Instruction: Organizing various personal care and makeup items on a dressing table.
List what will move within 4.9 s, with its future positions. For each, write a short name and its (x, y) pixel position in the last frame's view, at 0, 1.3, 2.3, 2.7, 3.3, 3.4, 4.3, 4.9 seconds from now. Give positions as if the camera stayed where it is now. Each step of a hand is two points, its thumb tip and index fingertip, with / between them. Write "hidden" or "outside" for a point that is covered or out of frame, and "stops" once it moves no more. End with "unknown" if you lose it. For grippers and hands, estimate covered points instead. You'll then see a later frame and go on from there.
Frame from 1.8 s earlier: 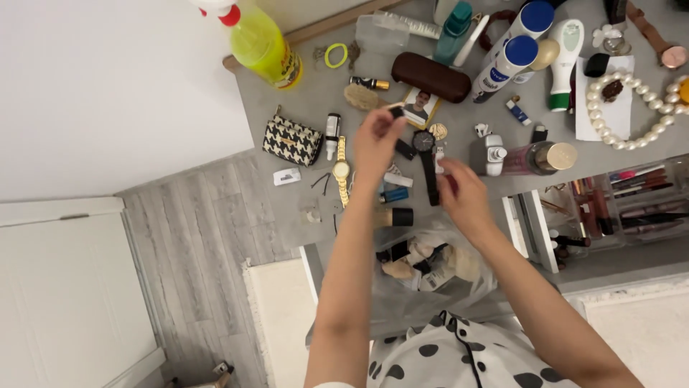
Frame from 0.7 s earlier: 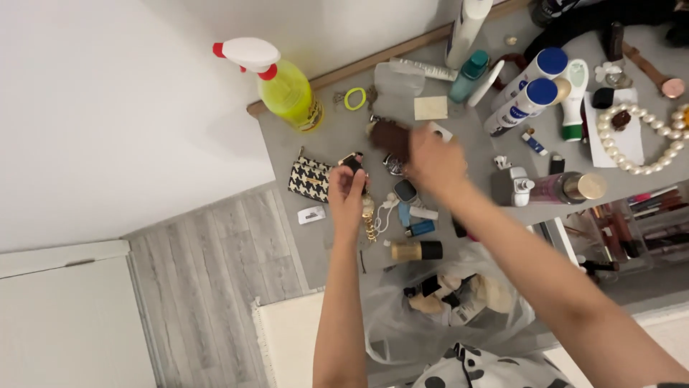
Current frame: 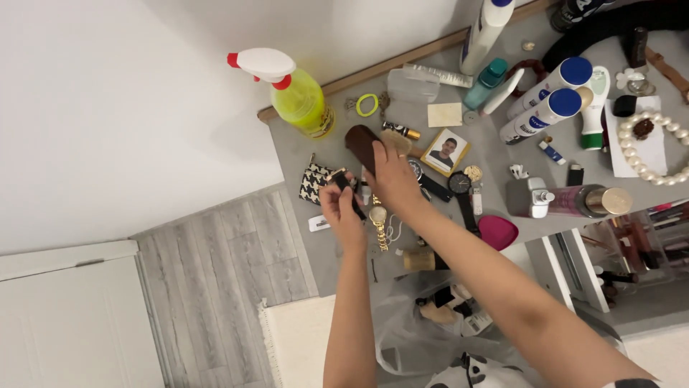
brown glasses case: (368, 151) (362, 123) stops
black cosmetic tube: (348, 194) (365, 167) (368, 162) stops
folded white paper: (635, 137) (635, 137) (677, 115) (669, 163) outside outside (615, 271) (501, 338)
left hand: (346, 189)/(341, 194) (389, 175)/(353, 164) (663, 215)/(652, 200) (647, 185)/(640, 182) outside/(642, 189) outside/(662, 193) (565, 307)/(567, 272) outside/(523, 371)
right hand: (364, 176)/(377, 143) (609, 247)/(604, 239) (681, 144)/(683, 140) outside outside/(673, 207) outside/(677, 209) outside (541, 335)/(522, 317)

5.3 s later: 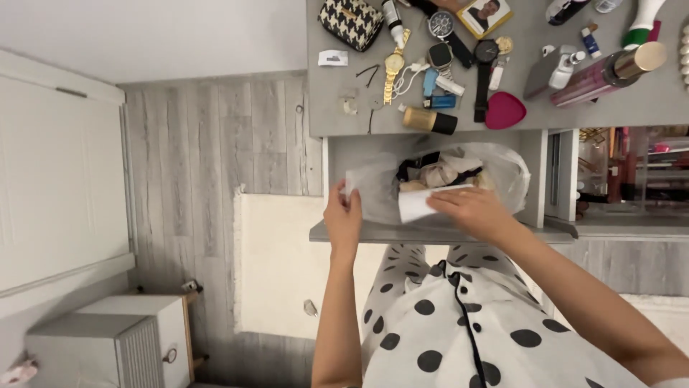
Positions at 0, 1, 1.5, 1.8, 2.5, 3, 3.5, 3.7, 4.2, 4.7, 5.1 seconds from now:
folded white paper: (428, 204) (444, 189) stops
black bobby pins: (368, 73) (368, 73) (368, 73) (368, 73) (378, 65) (380, 64) (378, 54) (376, 48) (412, 54) (398, 73) (394, 92)
left hand: (358, 193)/(340, 180) (360, 119)/(349, 106) (361, 72)/(355, 60) (379, 86)/(371, 65) (374, 76)/(370, 70) (370, 72)/(369, 73) (373, 66)/(370, 66) (368, 63)/(366, 56) (408, 73)/(414, 68) (395, 93)/(403, 92) (391, 110)/(397, 101)
right hand: (454, 208)/(432, 199) (483, 156)/(486, 148) (473, 156)/(475, 145) (470, 154)/(472, 143) (451, 143)/(453, 133) (381, 132)/(379, 127) (387, 113)/(383, 103) (419, 71)/(420, 68) (422, 73)/(420, 74) (426, 15)/(425, 14) (428, 12)/(426, 15)

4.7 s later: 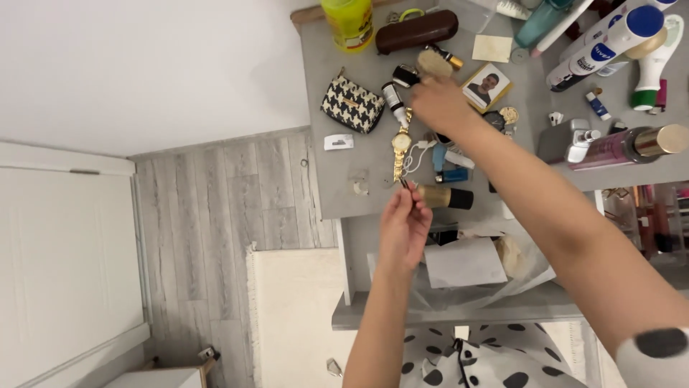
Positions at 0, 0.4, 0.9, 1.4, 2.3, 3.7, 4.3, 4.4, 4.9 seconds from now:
brown glasses case: (417, 31) (417, 31) (417, 31) (417, 31) (393, 56) (390, 79) stops
black bobby pins: (406, 185) (403, 201) (445, 188) (482, 216) (421, 211) hidden hidden hidden hidden
neon yellow hair tie: (411, 15) (411, 15) (411, 15) (411, 15) (411, 15) (668, 289) (674, 243) (671, 246) (634, 244)
left hand: (402, 193)/(410, 190) (400, 208)/(405, 197) (433, 198)/(442, 197) (474, 220)/(483, 220) (422, 218)/(433, 224) (600, 238)/(612, 252) (422, 47)/(424, 52) (416, 38)/(417, 45) (417, 23)/(404, 26)
right hand: (421, 105)/(421, 103) (423, 100)/(421, 102) (455, 194)/(454, 185) (481, 216)/(476, 203) (405, 76)/(391, 37) outside/(688, 285) outside/(687, 232) outside/(678, 236) (652, 241)/(643, 236)

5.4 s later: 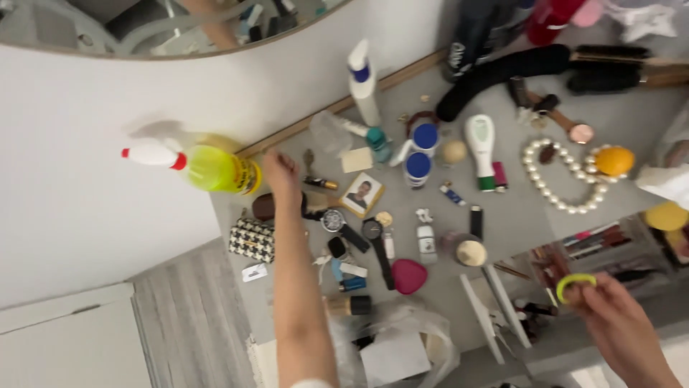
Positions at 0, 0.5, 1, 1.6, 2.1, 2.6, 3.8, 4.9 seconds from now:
black bobby pins: hidden (435, 291) (577, 360) (593, 363) (592, 336) (564, 323) hidden hidden
neon yellow hair tie: (576, 288) (649, 276) (658, 314) (666, 324) (603, 318) (601, 305) (601, 295) (668, 311)
thin metal hair clip: hidden (422, 283) (494, 315) (575, 353) (569, 330) hidden (550, 267) (616, 266)
gray drawer with makeup organizers: (598, 275) (598, 275) (631, 274) (639, 279) (652, 291) stops
left hand: (274, 151)/(281, 157) (419, 279)/(427, 283) (561, 349)/(573, 342) (581, 353)/(585, 341) (570, 327)/(573, 314) (549, 318)/(542, 303) (560, 335)/(544, 332) (536, 268)/(526, 249)
right hand: (593, 288)/(580, 281) (663, 273)/(654, 274) (661, 319)/(661, 311) (663, 323)/(662, 311) (603, 318)/(592, 316) (569, 269)/(563, 278) (562, 269)/(565, 277) (633, 271)/(650, 285)

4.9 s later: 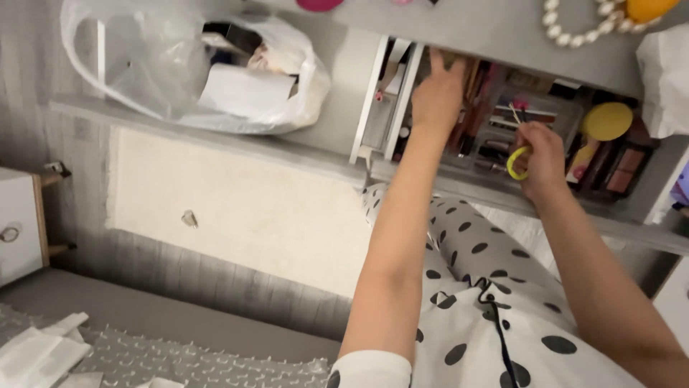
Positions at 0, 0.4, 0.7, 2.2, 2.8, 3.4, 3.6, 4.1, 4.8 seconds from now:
black bobby pins: hidden hidden hidden (443, 173) (439, 165) (433, 144) (447, 148) hidden hidden
neon yellow hair tie: (519, 163) (521, 157) (518, 157) hidden (456, 100) (466, 111) (488, 181) (459, 118) (457, 130)
pink butterfly hair clip: hidden hidden (452, 88) (437, 225) (426, 217) (438, 201) (440, 195) (436, 227) (428, 148)
gold rectangular claw clip: hidden hidden hidden (408, 228) (406, 210) (419, 195) (420, 188) (416, 218) (414, 162)
left hand: (450, 82)/(456, 56) (438, 77)/(440, 74) (434, 105)/(440, 96) (444, 227)/(446, 179) (429, 203)/(436, 166) (446, 196)/(442, 146) (443, 191)/(438, 137) (429, 214)/(437, 196) (418, 166)/(413, 145)
right hand: (524, 126)/(525, 144) (530, 121)/(528, 139) (525, 121)/(524, 139) (471, 169)/(467, 145) (437, 67)/(450, 51) (461, 78)/(462, 76) (453, 154)/(443, 161) (452, 81)/(455, 77) (461, 150)/(462, 117)

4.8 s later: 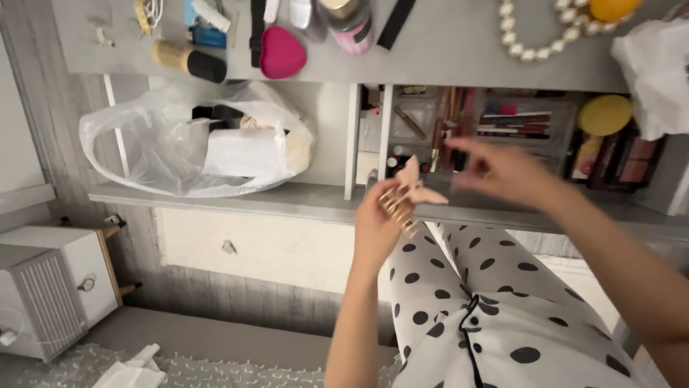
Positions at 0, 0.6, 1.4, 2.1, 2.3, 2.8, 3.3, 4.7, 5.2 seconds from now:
neon yellow hair tie: (451, 147) (451, 160) (454, 121) (414, 92) (415, 93) hidden hidden hidden hidden
pink butterfly hair clip: (416, 185) (438, 107) hidden hidden hidden hidden hidden hidden hidden
gold rectangular claw clip: (398, 212) (388, 182) (410, 152) (414, 151) (417, 148) (417, 149) (417, 105) hidden hidden
left hand: (409, 206)/(401, 184) (397, 164)/(392, 156) (397, 151)/(400, 128) (400, 139)/(399, 131) (403, 138)/(401, 128) (405, 137)/(404, 128) (408, 105)/(400, 97) (414, 128)/(405, 110) (411, 137)/(418, 123)
right hand: (454, 176)/(451, 139) (444, 126)/(441, 124) (461, 93)/(457, 91) (421, 80)/(424, 69) (425, 83)/(430, 67) (404, 91)/(407, 75) (430, 109)/(421, 86) (487, 144)/(486, 124) (437, 67)/(447, 31)

